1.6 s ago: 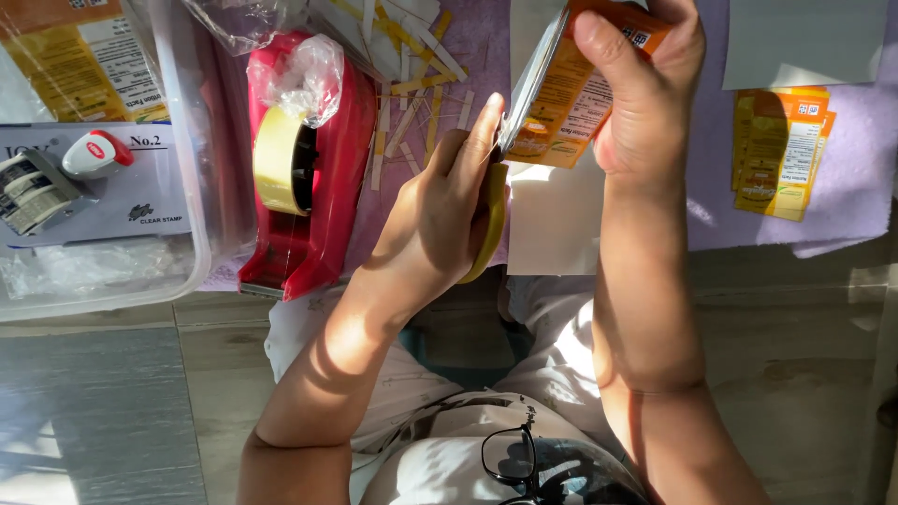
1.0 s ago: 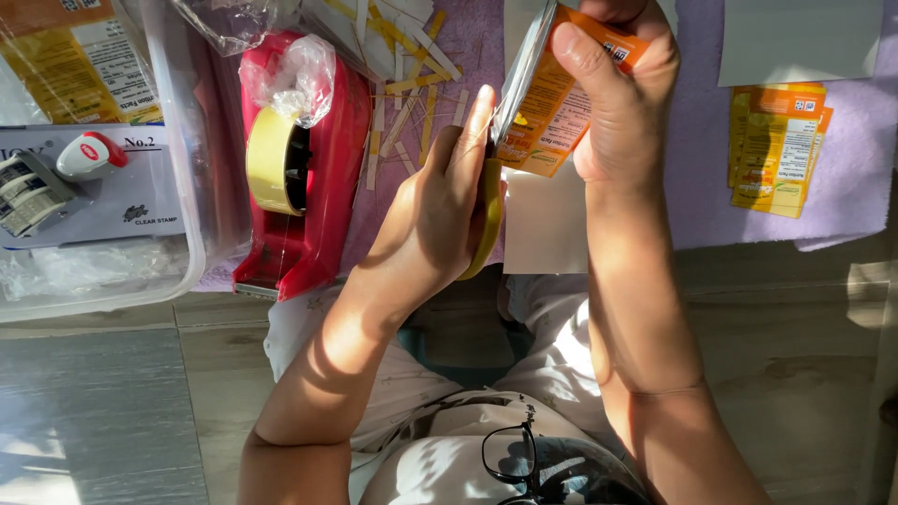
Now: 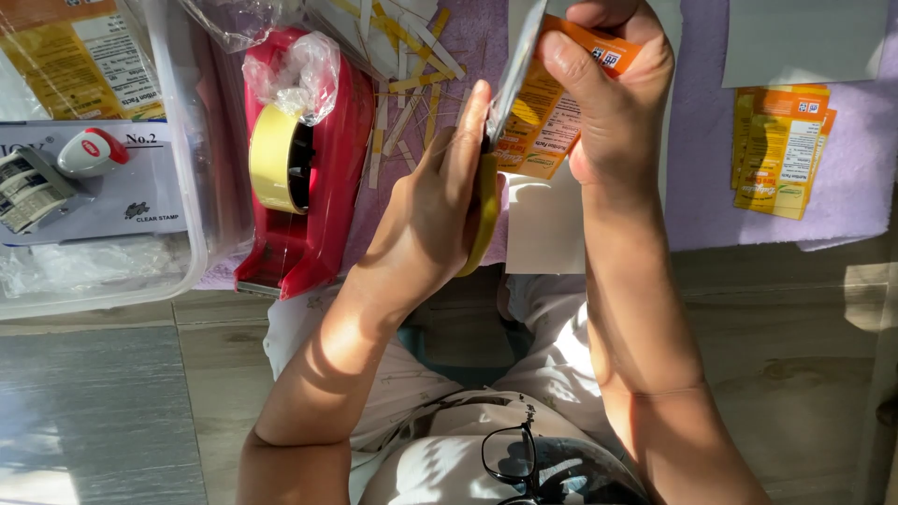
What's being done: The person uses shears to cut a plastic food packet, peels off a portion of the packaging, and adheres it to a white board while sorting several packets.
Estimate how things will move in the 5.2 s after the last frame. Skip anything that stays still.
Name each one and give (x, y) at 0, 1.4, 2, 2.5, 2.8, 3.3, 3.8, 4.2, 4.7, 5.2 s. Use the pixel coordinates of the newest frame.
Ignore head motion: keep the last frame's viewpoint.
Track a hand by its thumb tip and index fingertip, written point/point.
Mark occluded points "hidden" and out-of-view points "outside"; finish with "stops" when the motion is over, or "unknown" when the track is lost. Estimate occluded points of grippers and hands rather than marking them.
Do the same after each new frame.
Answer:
yellow-handled scissors: (490, 140) (402, 100) (423, 90) (484, 116) (489, 128) (498, 142) stops
orange and yellow food label: (557, 98) (553, 110) (586, 81) (627, 34) (641, 16) (638, 14) (648, 13) stops
left hand: (502, 178)/(476, 84) (458, 113)/(425, 30) (476, 103)/(412, 21) (526, 145)/(498, 101) (513, 163)/(511, 92) (507, 169)/(486, 87) (502, 171)/(480, 88) (501, 178)/(481, 87) stops
right hand: (557, 45)/(586, 22) (594, 63)/(542, 38) (509, 115)/(514, 66) (550, 83)/(558, 69) (560, 54)/(564, 47) (562, 52)/(546, 71) (559, 56)/(546, 66) (556, 56)/(549, 75) (554, 56)/(545, 72) (555, 53)/(545, 59)

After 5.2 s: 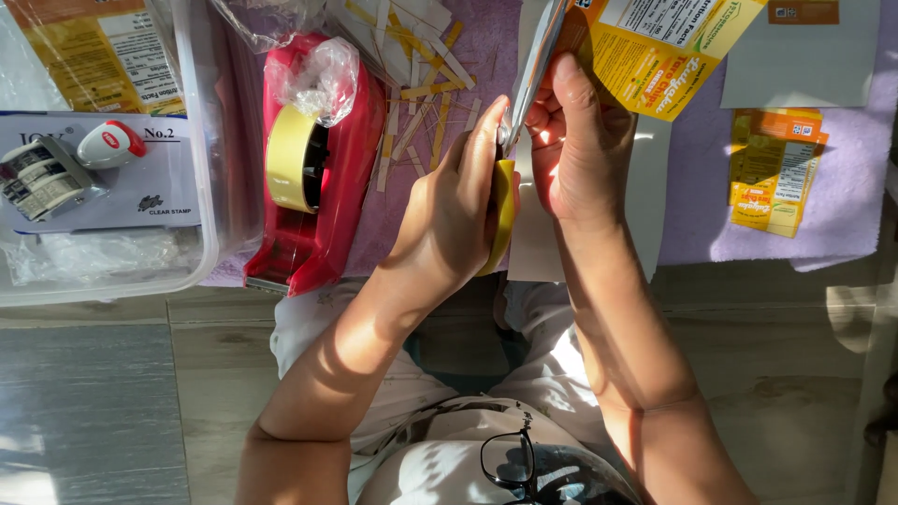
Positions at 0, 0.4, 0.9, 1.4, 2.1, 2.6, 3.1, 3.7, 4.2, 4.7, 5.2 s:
yellow-handled scissors: (505, 147) (505, 149) (495, 137) (495, 137) (488, 132) (487, 132) (445, 122) stops
orange and yellow food label: (659, 34) (662, 34) (625, 46) (626, 46) (610, 52) (611, 50) (619, 51) (594, 91) (605, 119) (608, 157) (636, 156)
left hand: (509, 186)/(495, 98) (513, 181)/(501, 99) (505, 167)/(482, 81) (505, 164)/(483, 84) (505, 165)/(472, 77) (498, 156)/(481, 76) (453, 154)/(436, 125) (474, 100)/(480, 71) (538, 139)/(537, 137) (569, 111)/(565, 120) (595, 123)/(591, 134)
right hand: (565, 67)/(554, 72) (565, 63)/(556, 57) (538, 89)/(529, 80) (538, 83)/(536, 67) (520, 93)/(515, 89) (524, 93)/(517, 84) (542, 101)/(542, 92) (542, 151)/(549, 126) (605, 117)/(605, 97) (607, 128)/(617, 112) (610, 129)/(629, 123)

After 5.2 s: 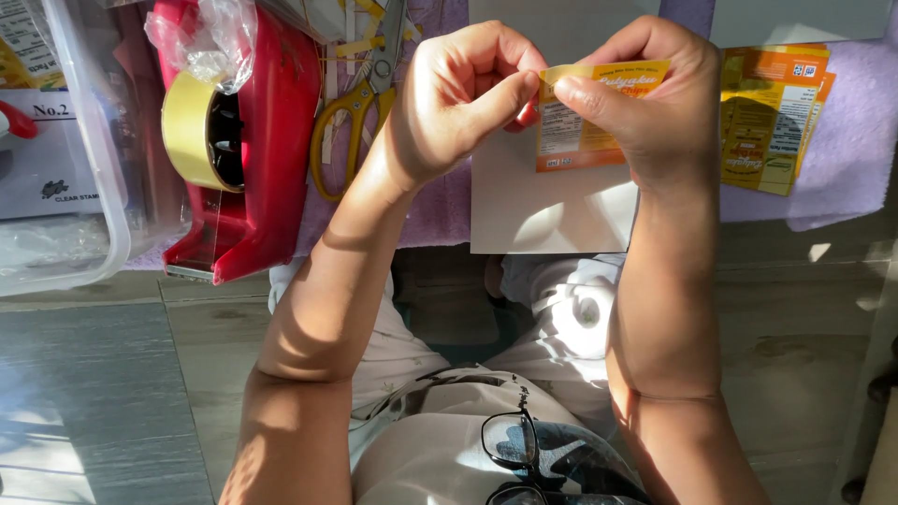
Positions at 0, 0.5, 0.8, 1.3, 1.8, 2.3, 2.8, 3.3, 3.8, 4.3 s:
left hand: (536, 74)/(535, 88) (542, 81)/(541, 96) (534, 79)/(538, 99) (524, 88)/(521, 94) (511, 86)/(531, 85) (526, 90)/(532, 95) (518, 78)/(524, 90) (515, 92)/(524, 99) (542, 101)/(543, 114) (523, 98)/(527, 107)
right hand: (567, 81)/(590, 72) (556, 80)/(575, 73) (556, 75)/(571, 75) (558, 65)/(567, 79) (565, 69)/(564, 82) (555, 72)/(570, 75) (564, 77)/(562, 80) (551, 82)/(566, 84) (560, 98)/(579, 93) (553, 93)/(570, 88)

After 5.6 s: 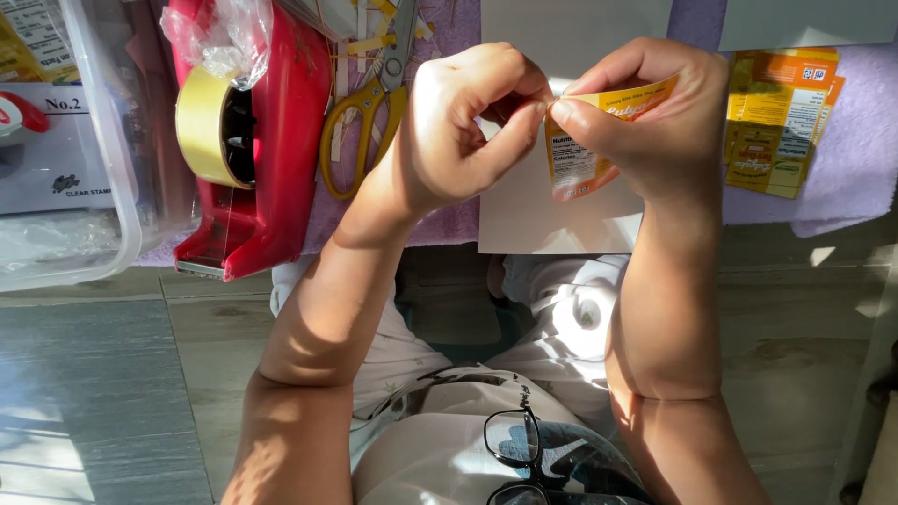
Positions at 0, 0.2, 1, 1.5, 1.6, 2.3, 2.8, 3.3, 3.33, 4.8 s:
orange and yellow food label: (596, 129) (601, 130) (596, 125) (591, 123) (591, 124) (600, 136) (597, 130) (590, 133) (590, 133) (538, 25)
left hand: (531, 104)/(538, 112) (549, 103)/(546, 120) (528, 107)/(535, 108) (526, 98)/(529, 107) (525, 101)/(529, 108) (549, 110)/(540, 128) (543, 106)/(539, 115) (536, 104)/(527, 119) (538, 104)/(530, 120) (521, 68)/(506, 74)
right hand: (568, 101)/(579, 98) (569, 102)/(585, 98) (565, 86)/(578, 89) (567, 91)/(575, 88) (565, 91)/(576, 89) (567, 108)/(584, 104) (565, 101)/(581, 99) (558, 105)/(576, 101) (558, 105)/(575, 102) (552, 61)/(552, 58)

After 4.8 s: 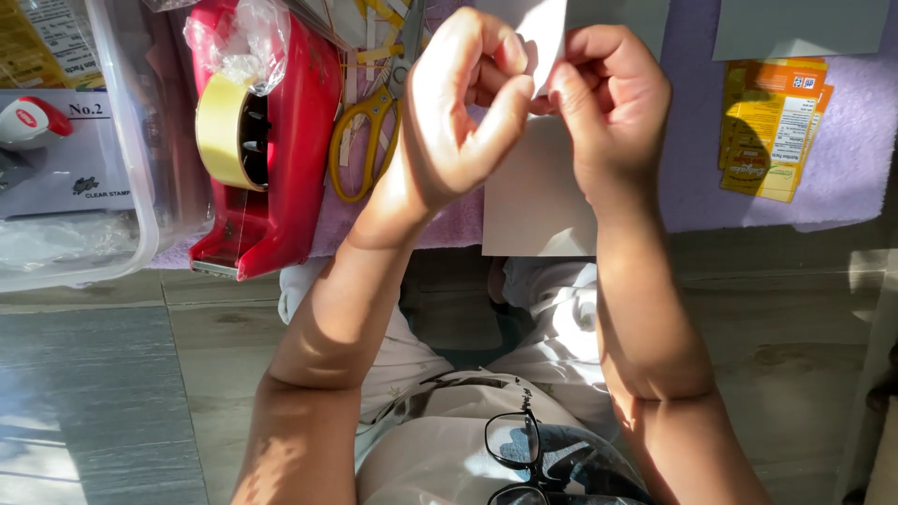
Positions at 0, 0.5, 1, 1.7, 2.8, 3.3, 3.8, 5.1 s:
orange and yellow food label: (540, 35) (542, 27) (536, 28) (579, 150) (573, 112) stops
left hand: (525, 74)/(510, 80) (488, 25)/(479, 30) (474, 66)/(520, 13) (552, 133)/(555, 124) (544, 113)/(543, 93) (546, 114)/(544, 91) (545, 116)/(544, 94) (537, 107)/(520, 49)
right hand: (553, 69)/(552, 66) (561, 59)/(559, 40) (571, 101)/(562, 25) (589, 137)/(593, 148) (600, 96)/(602, 90) (599, 96)/(602, 92) (598, 97)/(598, 95) (611, 105)/(613, 97)

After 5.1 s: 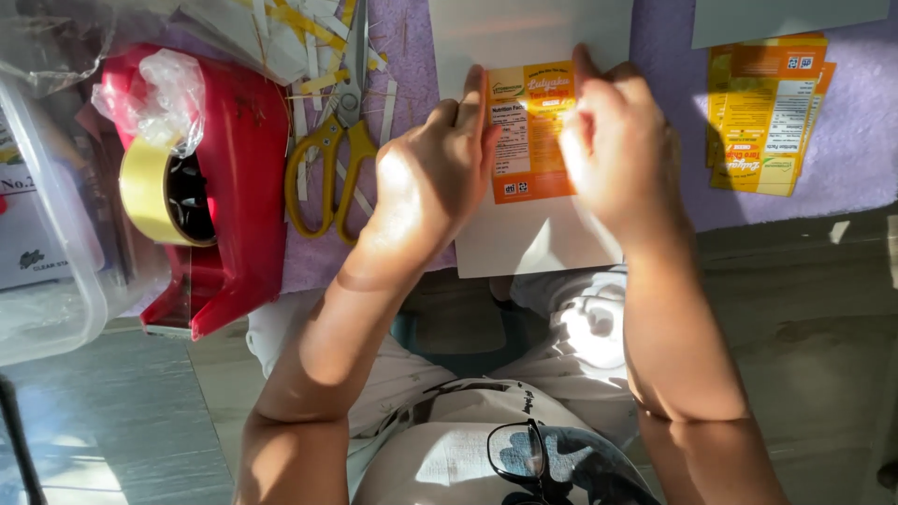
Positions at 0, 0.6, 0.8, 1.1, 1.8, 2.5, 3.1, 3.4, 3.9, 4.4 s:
orange and yellow food label: (533, 132) (529, 97) (530, 111) (520, 137) (529, 140) (535, 125) (535, 125) (545, 122) (666, 58) hidden
flat white pouch: (535, 119) (535, 119) (535, 119) (535, 119) (535, 119) (538, 122) (538, 122) (548, 120) (668, 87) hidden
white backing paper: hidden (549, 122) (529, 181) (501, 254) hidden hidden hidden hidden hidden hidden
left hand: (497, 123)/(470, 66) (501, 153)/(506, 134) (500, 195)/(481, 212) (468, 258)/(471, 270) (355, 111)/(347, 82) (451, 163)/(424, 90) (466, 180)/(434, 97) (473, 159)/(447, 93) (448, 121)/(421, 48) (414, 114)/(387, 50)
right hand: (576, 114)/(580, 104) (516, 32)/(499, 48) (519, 42)/(499, 54) (501, 99)/(495, 86) (544, 166)/(575, 70) (563, 181)/(623, 106) (564, 181)/(628, 107) (567, 181)/(627, 109) (782, 83)/(829, 44) (835, 83)/(897, 84)

